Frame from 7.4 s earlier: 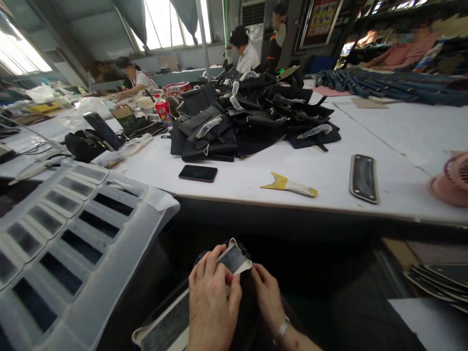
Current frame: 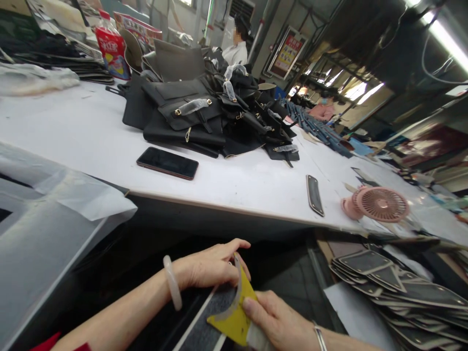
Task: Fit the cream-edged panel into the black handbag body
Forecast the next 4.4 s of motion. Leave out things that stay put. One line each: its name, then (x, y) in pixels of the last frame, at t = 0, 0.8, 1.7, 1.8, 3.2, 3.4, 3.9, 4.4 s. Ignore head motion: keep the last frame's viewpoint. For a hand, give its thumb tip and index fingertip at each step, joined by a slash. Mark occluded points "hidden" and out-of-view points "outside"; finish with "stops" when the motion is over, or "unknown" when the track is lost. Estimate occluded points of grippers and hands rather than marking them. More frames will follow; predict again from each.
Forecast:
cream-edged gray panel: (203, 327) outside (227, 323) (226, 335) (227, 314) (229, 317) (228, 335) outside
black handbag body: (197, 327) outside (230, 325) (232, 337) (235, 319) (237, 323) (237, 342) outside
yellow forked scraper tool: (240, 312) (286, 298) hidden hidden (256, 258) (257, 262) (262, 274) (269, 314)
left hand: (235, 287)/(250, 250) (235, 279)/(236, 271) (241, 271)/(244, 270) (243, 272)/(245, 281) (231, 273)/(227, 247) (232, 275)/(231, 246) (236, 276)/(241, 253) (237, 275)/(243, 277)
right hand: (241, 297)/(238, 331) (268, 286)/(253, 306) unknown

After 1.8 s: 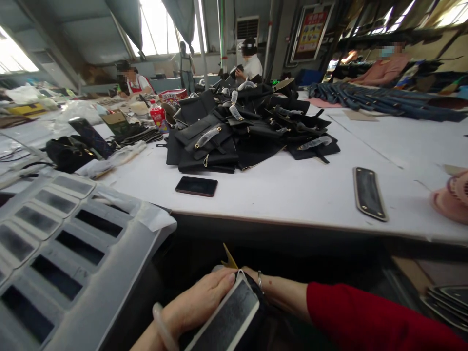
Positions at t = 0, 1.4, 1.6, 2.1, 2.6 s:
cream-edged gray panel: (225, 321) (233, 308) (233, 310) (228, 322) outside
black handbag body: (230, 324) (240, 315) (240, 317) (236, 331) outside
yellow forked scraper tool: hidden (252, 265) (252, 267) (256, 277) (259, 303)
left hand: (239, 272)/(251, 284) (236, 274)/(238, 253) (236, 276)/(240, 251) (238, 277)/(247, 258) (235, 274)/(249, 280)

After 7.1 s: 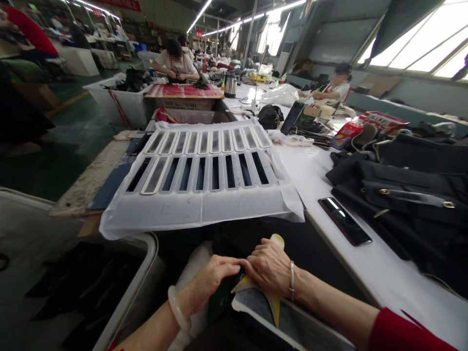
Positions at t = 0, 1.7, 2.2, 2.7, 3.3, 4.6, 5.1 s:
cream-edged gray panel: (289, 324) hidden hidden (298, 321) (305, 321) (305, 332) (291, 323)
black handbag body: (282, 331) hidden hidden (296, 327) (304, 325) (302, 345) (292, 335)
yellow forked scraper tool: (266, 288) hidden hidden (242, 320) (249, 319) hidden outside

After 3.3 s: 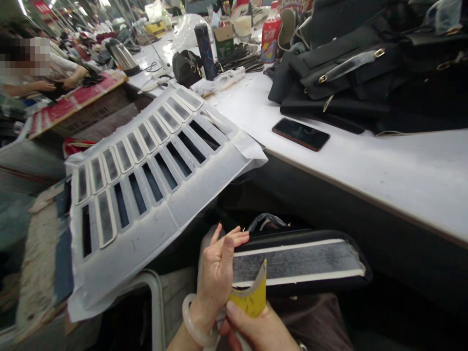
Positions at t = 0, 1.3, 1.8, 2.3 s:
cream-edged gray panel: (294, 264) (300, 270) (285, 271) (287, 267)
black handbag body: (294, 269) (301, 283) (289, 282) (290, 274)
yellow forked scraper tool: (250, 295) hidden outside outside
left hand: (231, 237)/(251, 241) (222, 286)/(218, 252) (215, 257)/(225, 242) (225, 243)/(236, 240)

